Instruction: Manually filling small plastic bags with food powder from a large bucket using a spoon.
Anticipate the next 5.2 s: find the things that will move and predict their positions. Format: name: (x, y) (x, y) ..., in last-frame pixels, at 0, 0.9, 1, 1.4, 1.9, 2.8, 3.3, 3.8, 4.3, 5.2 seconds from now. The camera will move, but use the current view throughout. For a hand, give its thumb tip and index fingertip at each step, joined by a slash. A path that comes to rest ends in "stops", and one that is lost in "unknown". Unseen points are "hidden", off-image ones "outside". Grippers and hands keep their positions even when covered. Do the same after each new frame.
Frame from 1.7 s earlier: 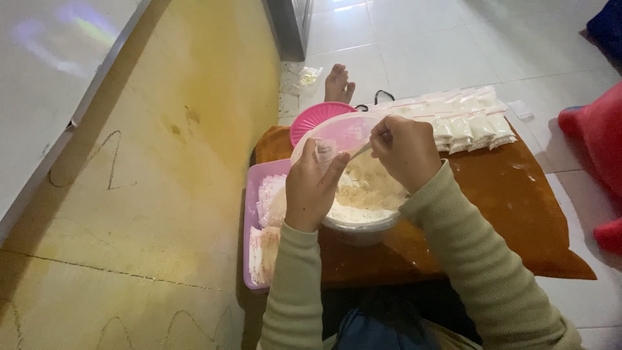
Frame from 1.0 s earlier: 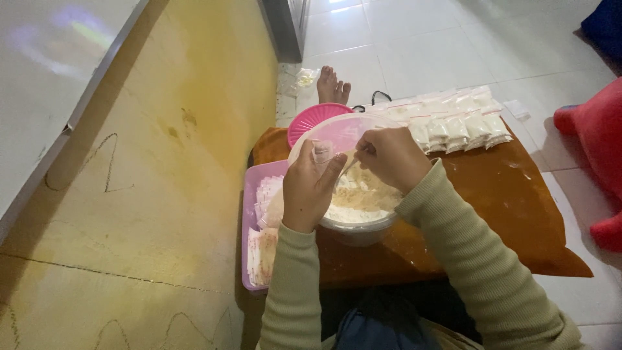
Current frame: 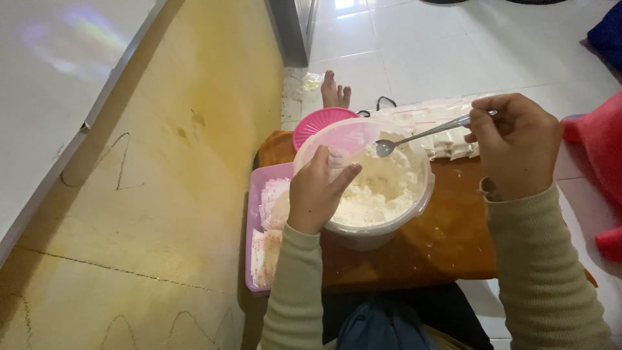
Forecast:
long metal spoon: (428, 132) (397, 159) (396, 161) (412, 135) (373, 160) (371, 167) stops
left hand: (358, 164)/(334, 170) (369, 174)/(343, 172) (370, 173)/(341, 170) (356, 164)/(341, 164) (366, 170)/(343, 157) (363, 163)/(347, 158) (360, 159)/(346, 140) (369, 163)/(340, 139) (366, 164)/(341, 165) (368, 164)/(339, 168)
right hand: (476, 114)/(478, 108) (427, 155)/(439, 160) (426, 162)/(434, 168) (447, 127)/(449, 118) (385, 146)/(384, 147) (386, 151)/(386, 149) (384, 153)/(385, 151) (377, 165)/(376, 162) (377, 175)/(374, 170) (379, 172)/(371, 166)

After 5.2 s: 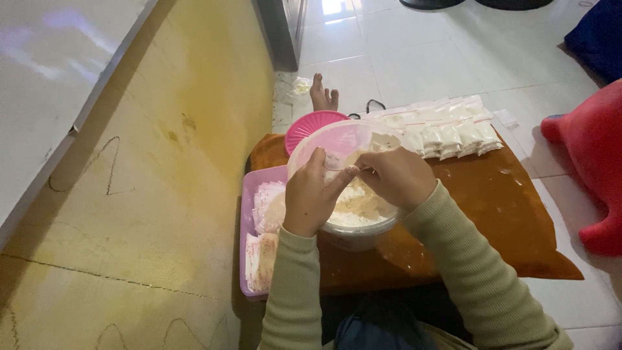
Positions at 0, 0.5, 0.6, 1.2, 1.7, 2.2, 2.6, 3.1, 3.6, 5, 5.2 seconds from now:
long metal spoon: (360, 171) (360, 165) (360, 165) (362, 161) (411, 152) (429, 163) (426, 160) (417, 145) (381, 169) (348, 177) (348, 175)
left hand: (358, 167)/(330, 171) (358, 166)/(331, 172) (358, 166)/(332, 171) (359, 167)/(331, 171) (342, 164)/(327, 162) (348, 167)/(327, 168) (351, 168)/(329, 172) (358, 178)/(333, 175) (356, 170)/(331, 170) (341, 164)/(334, 165) (340, 161)/(325, 153)
right hand: (370, 174)/(362, 169) (369, 163)/(367, 157) (369, 161)/(368, 155) (372, 153)/(372, 149) (449, 146)/(453, 137) (473, 163)/(478, 157) (469, 160)/(476, 156) (470, 131)/(476, 121) (409, 175)/(418, 175) (361, 163)/(361, 163) (359, 166)/(361, 165)

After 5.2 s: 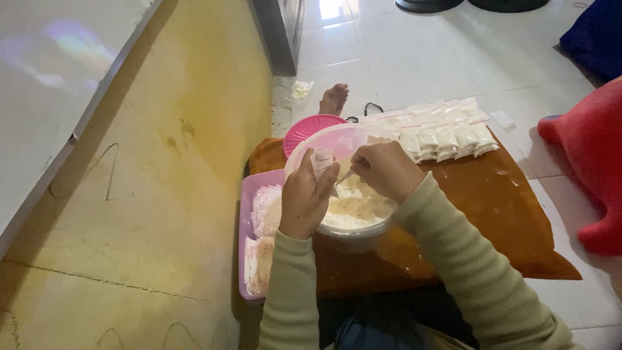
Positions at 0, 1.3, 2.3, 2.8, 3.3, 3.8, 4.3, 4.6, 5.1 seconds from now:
long metal spoon: (346, 176) (351, 165) (353, 159) (408, 149) (409, 137) (374, 168) (402, 133) (363, 160) (354, 163)
small clear zip bag: (323, 162) (321, 163) (318, 164) (327, 170) (338, 176) (334, 174) (328, 166) stops
left hand: (337, 163)/(322, 155) (343, 167)/(322, 168) (339, 165)/(322, 158) (343, 173)/(323, 169) (355, 183)/(331, 174) (351, 177)/(328, 175) (339, 168)/(328, 167) (345, 168)/(331, 163) (346, 169)/(327, 167)
right hand: (357, 167)/(359, 166) (362, 153)/(363, 149) (372, 144)/(373, 140) (452, 126)/(454, 120) (456, 111)/(460, 102) (397, 168)/(402, 169) (442, 117)/(447, 109) (377, 139)/(379, 142) (363, 152)/(361, 150)

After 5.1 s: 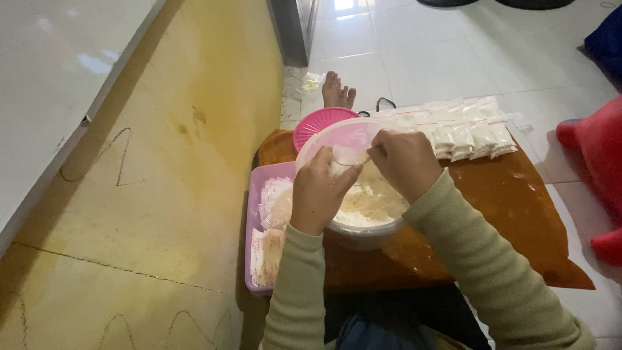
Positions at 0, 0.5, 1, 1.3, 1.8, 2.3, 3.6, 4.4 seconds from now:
long metal spoon: (367, 159) (368, 154) (362, 162) (364, 156) (362, 162) (365, 157) (409, 132) (395, 156)
small clear zip bag: (342, 162) (340, 159) (340, 161) (336, 159) (338, 160) (341, 160) (349, 164) (348, 174)
left hand: (361, 166)/(340, 163) (362, 161)/(339, 162) (362, 165)/(337, 167) (357, 158)/(341, 166) (356, 160)/(340, 166) (360, 162)/(339, 167) (365, 171)/(342, 169) (369, 177)/(342, 177)
right hand: (377, 148)/(376, 146) (383, 141)/(382, 142) (369, 157)/(368, 155) (376, 147)/(376, 144) (369, 164)/(366, 159) (378, 150)/(377, 145) (447, 114)/(448, 107) (436, 146)/(436, 126)

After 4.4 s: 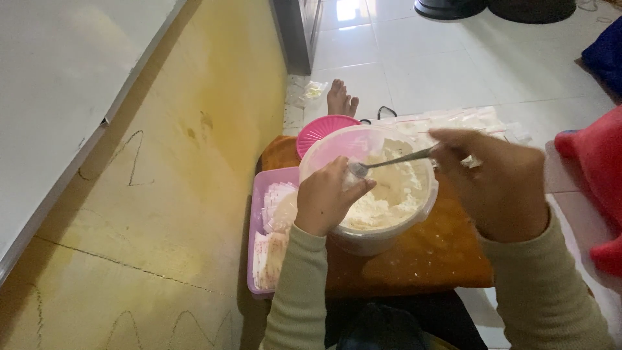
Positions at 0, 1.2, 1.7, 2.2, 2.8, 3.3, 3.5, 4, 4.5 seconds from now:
long metal spoon: (400, 159) (363, 164) (364, 169) (366, 168) (366, 168) (365, 170) (368, 165) (406, 156) (447, 136)
small clear zip bag: (353, 176) (349, 168) (349, 168) (350, 169) (350, 168) (344, 163) (344, 164) (347, 168) (356, 173)
left hand: (373, 180)/(347, 180) (372, 175)/(345, 172) (373, 175)/(345, 171) (373, 174)/(344, 171) (375, 175)/(346, 172) (356, 162)/(348, 168) (362, 164)/(348, 168) (364, 169)/(342, 174) (374, 180)/(346, 176)
right hand: (440, 151)/(441, 131) (371, 154)/(366, 155) (368, 171)/(364, 167) (373, 157)/(372, 160) (376, 155)/(375, 159) (377, 155)/(375, 155) (379, 152)/(377, 151) (440, 141)/(440, 131) (497, 115)/(500, 106)

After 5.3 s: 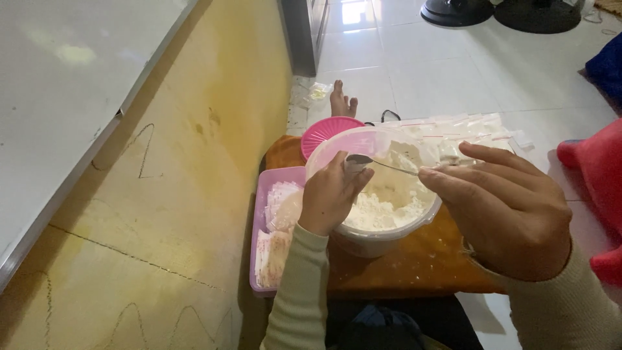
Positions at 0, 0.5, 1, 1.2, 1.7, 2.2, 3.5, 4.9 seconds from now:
long metal spoon: (403, 171) (413, 151) (374, 162) (369, 165) (371, 159) (365, 169) (373, 159) (436, 135)
left hand: (371, 170)/(353, 163) (369, 170)/(349, 168) (377, 175)/(347, 171) (377, 175)/(347, 171) (376, 174)/(346, 170) (377, 175)/(345, 172) (376, 174)/(346, 174) (375, 182)/(348, 177)
right hand: (429, 181)/(433, 179) (453, 146)/(465, 158) (386, 146)/(385, 149) (378, 153)/(377, 154) (382, 150)/(382, 149) (373, 167)/(370, 164) (387, 150)/(386, 148) (486, 111)/(488, 110)

